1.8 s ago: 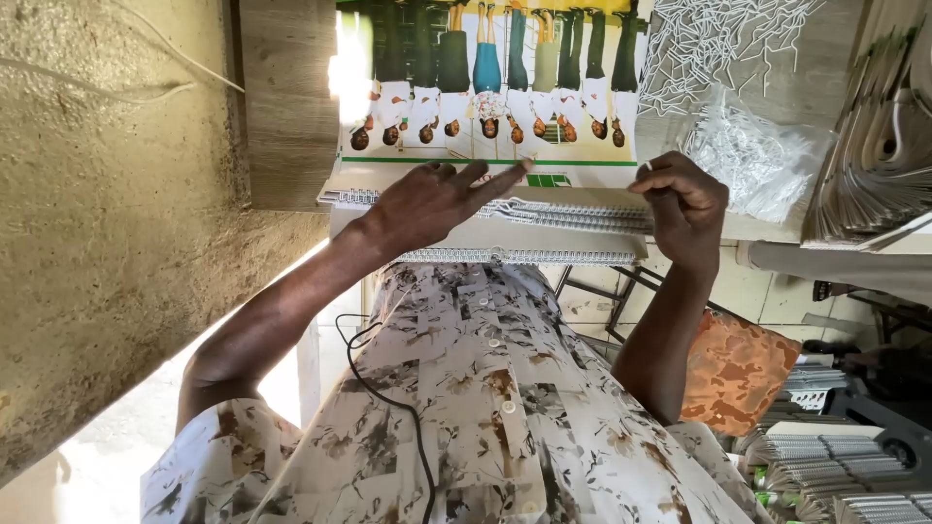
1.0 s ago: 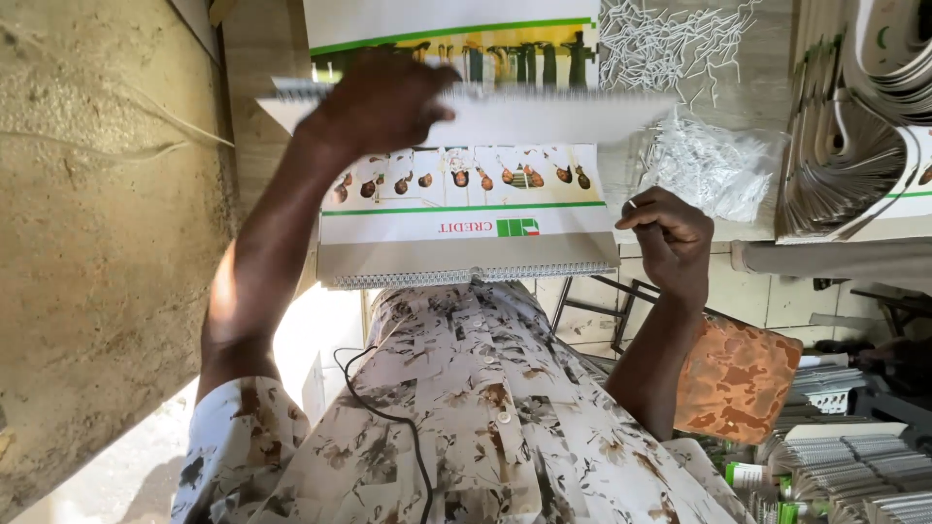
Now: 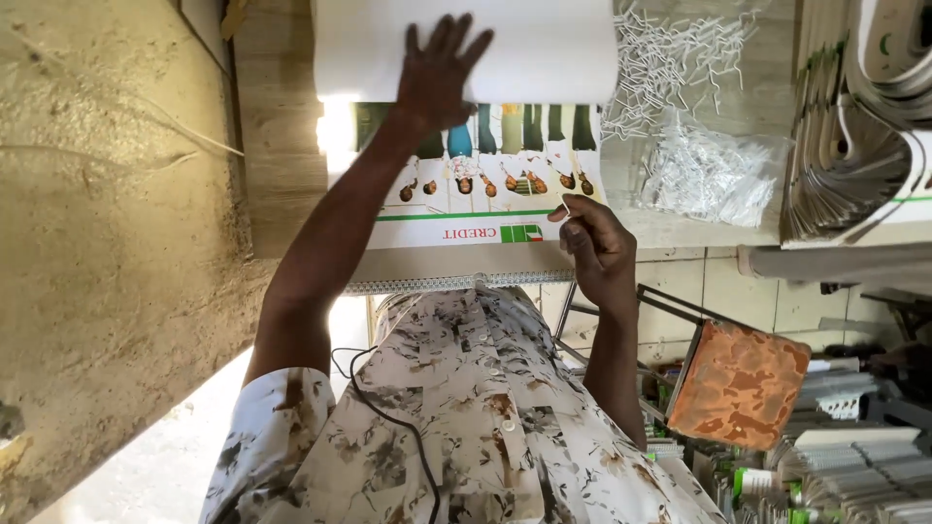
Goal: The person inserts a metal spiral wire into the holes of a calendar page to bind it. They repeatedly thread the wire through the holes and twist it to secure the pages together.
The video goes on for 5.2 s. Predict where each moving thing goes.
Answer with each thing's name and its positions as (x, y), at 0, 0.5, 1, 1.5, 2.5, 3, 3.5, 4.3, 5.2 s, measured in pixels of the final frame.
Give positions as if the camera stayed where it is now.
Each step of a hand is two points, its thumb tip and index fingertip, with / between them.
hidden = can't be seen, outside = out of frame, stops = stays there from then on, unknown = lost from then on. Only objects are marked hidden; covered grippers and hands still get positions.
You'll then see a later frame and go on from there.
bunch of spiral-bound calendars: (466, 44) (464, 57) (462, 72) (465, 71) (659, 22) (860, 36) (843, 41) (725, 114) (725, 114)
spiral-bound photo calendar: (466, 160) (466, 160) (466, 160) (466, 160) (466, 160) (466, 160) (466, 160) (503, 149) (450, 175)
white wire hanger hook: (564, 210) (594, 233) (569, 229) (567, 231) hidden hidden hidden (548, 227) (500, 273)
right hand: (570, 226)/(564, 201) (596, 244)/(590, 234) (574, 232)/(572, 227) (575, 236)/(577, 235) (777, 49)/(823, 58) (895, 52)/(891, 64) (871, 123)/(867, 120) (569, 237)/(567, 223) (514, 272)/(513, 275)

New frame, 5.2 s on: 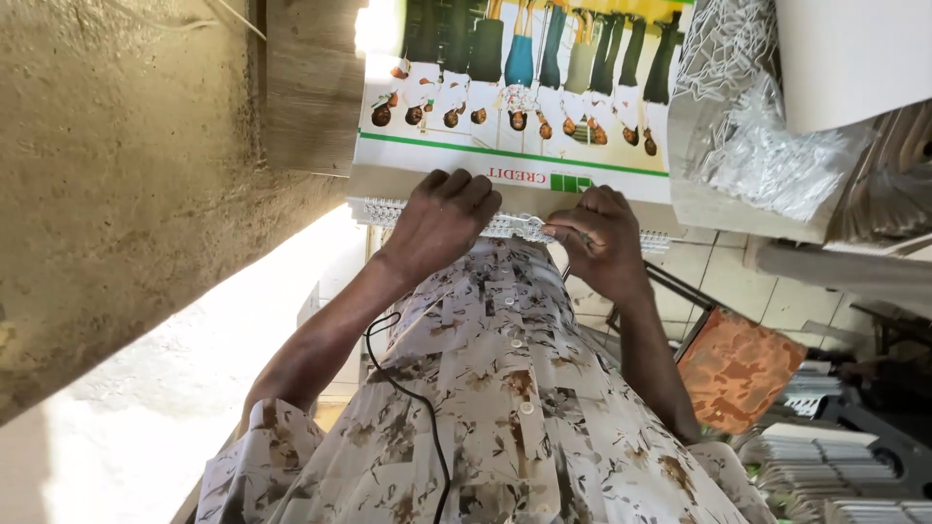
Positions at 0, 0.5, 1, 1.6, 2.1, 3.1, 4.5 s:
spiral-bound photo calendar: (520, 87) (518, 98) (525, 83) (516, 91) (518, 89) (530, 87) (545, 48)
white wire hanger hook: (530, 223) (509, 209) (550, 205) (542, 201) (550, 197) (538, 196) hidden
left hand: (482, 202)/(478, 214) (475, 192)/(465, 216) (536, 198)/(536, 209) (508, 185)/(522, 197) (521, 182)/(528, 199) (554, 208)/(540, 174) (481, 218)/(487, 209)
right hand: (547, 224)/(545, 228) (526, 222)/(521, 223) (551, 206)/(552, 201) (546, 194)/(546, 191) (550, 194)/(549, 195) (551, 193)/(554, 189) (582, 198)/(579, 199)

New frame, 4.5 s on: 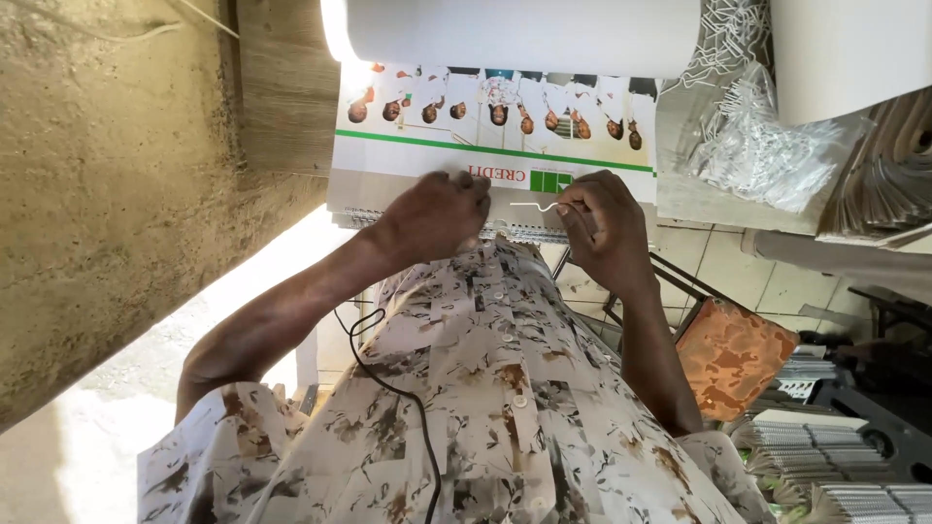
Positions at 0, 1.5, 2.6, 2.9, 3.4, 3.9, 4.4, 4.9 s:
white wire hanger hook: (545, 207) (532, 227) (548, 251) (529, 253) (584, 230) (539, 204) (544, 195) (529, 197)
left hand: (465, 220)/(471, 211) (472, 203)/(472, 215) (478, 201)/(479, 215) (482, 208)/(485, 223) (492, 185)/(479, 199) (494, 195)/(485, 195) (494, 187)/(485, 192) (493, 185)/(485, 192)
right hand: (563, 202)/(561, 202) (549, 225)/(553, 231) (564, 260)/(566, 265) (542, 262)/(545, 266) (603, 237)/(599, 242) (562, 205)/(561, 209) (566, 194)/(565, 200) (552, 196)/(549, 203)

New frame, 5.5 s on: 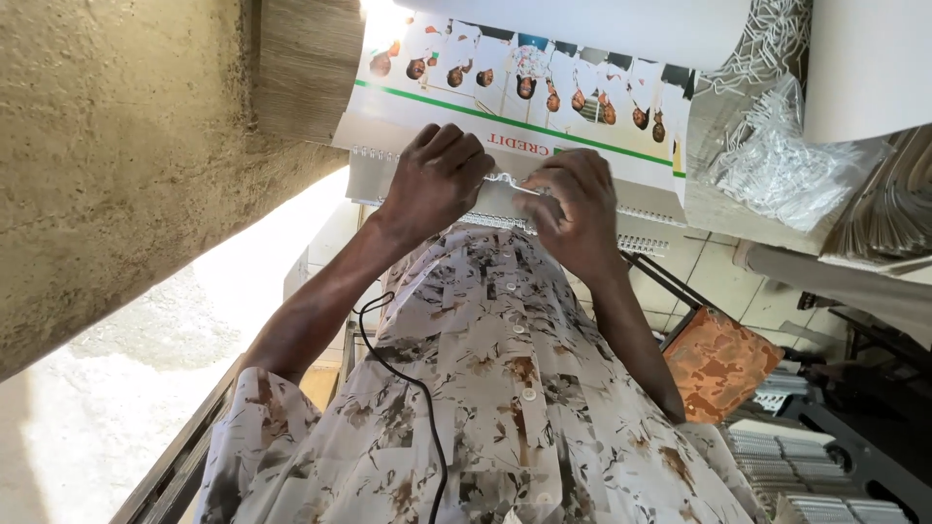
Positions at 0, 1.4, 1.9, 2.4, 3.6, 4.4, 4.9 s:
spiral-bound photo calendar: (524, 102) (533, 111) (550, 108) hidden (616, 58) (616, 58) hidden
spiral-bound photo calendar: hidden hidden hidden (530, 133) (533, 135) (545, 84) (601, 51)
white wire hanger hook: (507, 179) (556, 188) (553, 180) hidden hidden hidden hidden
white wire hanger hook: hidden hidden hidden hidden (591, 205) (542, 217) (530, 228)
left hand: (482, 156)/(481, 173) (549, 185)/(548, 181) (519, 170)/(548, 163) unknown
right hand: (513, 202)/(529, 185) (555, 177)/(562, 185) (561, 171)/(573, 175) (743, 101)/(725, 99) (615, 206)/(616, 209) (565, 222)/(566, 229) (549, 226)/(552, 231)

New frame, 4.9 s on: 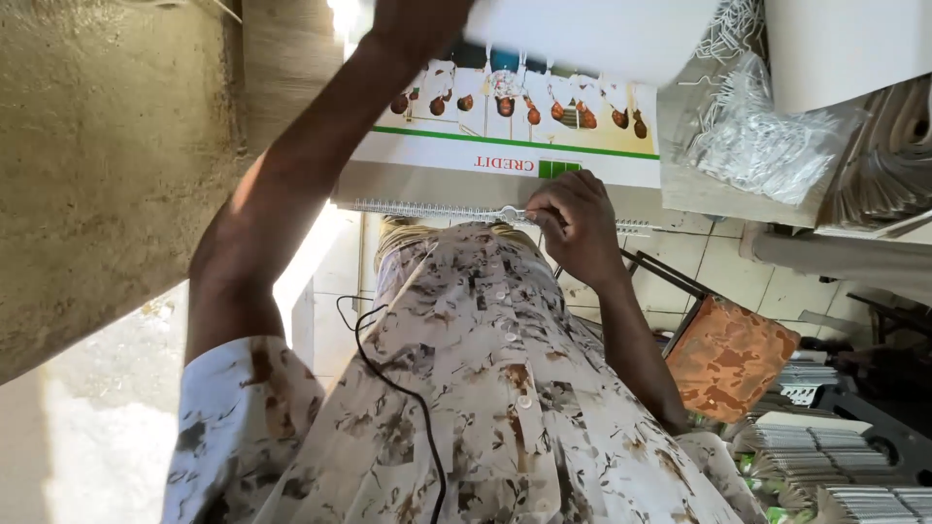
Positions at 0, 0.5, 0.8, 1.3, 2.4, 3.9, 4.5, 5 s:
spiral-bound photo calendar: (561, 36) outside outside stops
spiral-bound photo calendar: (505, 128) (505, 128) (505, 128) (495, 83) (504, 70) (504, 82) (518, 68) (515, 69)
white wire hanger hook: (510, 211) (511, 210) (519, 205) (504, 195) (542, 178) (537, 184) (570, 167) (545, 158)
left hand: (473, 59)/outside (487, 79)/(507, 1) (474, 214)/(494, 164) (455, 178)/(456, 192) (512, 164)/(517, 185) (518, 171)/(516, 174) (557, 164)/(555, 170) (542, 152)/(536, 150)
right hand: (529, 207)/(532, 211) (529, 207)/(534, 210) (536, 201)/(539, 207) (522, 199)/(522, 205) (539, 176)/(541, 177) (541, 181)/(544, 182) (584, 171)/(595, 159) (594, 153)/(592, 153)

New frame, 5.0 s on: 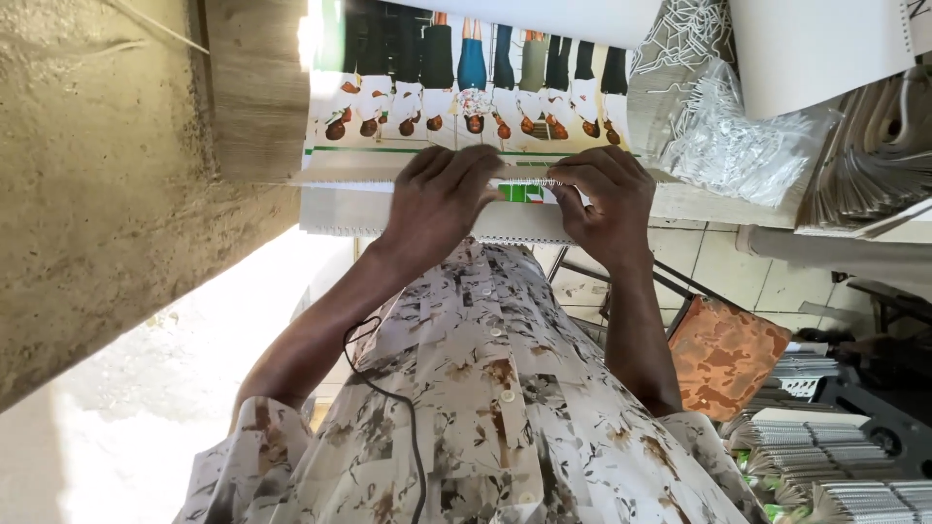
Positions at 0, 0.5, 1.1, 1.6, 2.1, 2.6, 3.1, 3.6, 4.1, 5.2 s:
spiral-bound photo calendar: (470, 95) (472, 77) (474, 54) stops
spiral-bound photo calendar: (357, 208) (357, 208) (357, 208) (357, 208) (445, 141) (458, 142) (456, 138) (446, 142) stops
white wire hanger hook: hidden hidden (694, 62) (560, 182) (497, 217) (541, 210) (505, 223) (471, 230) (460, 218) (493, 211)
right hand: (550, 176)/(548, 176) (683, 85)/(678, 76) (694, 62)/(712, 62) (574, 185)/(566, 185) (526, 221)/(522, 225) (564, 216)/(559, 219) (529, 224)/(527, 227) (496, 229)/(490, 234) (467, 225)/(474, 216) (500, 205)/(498, 193)

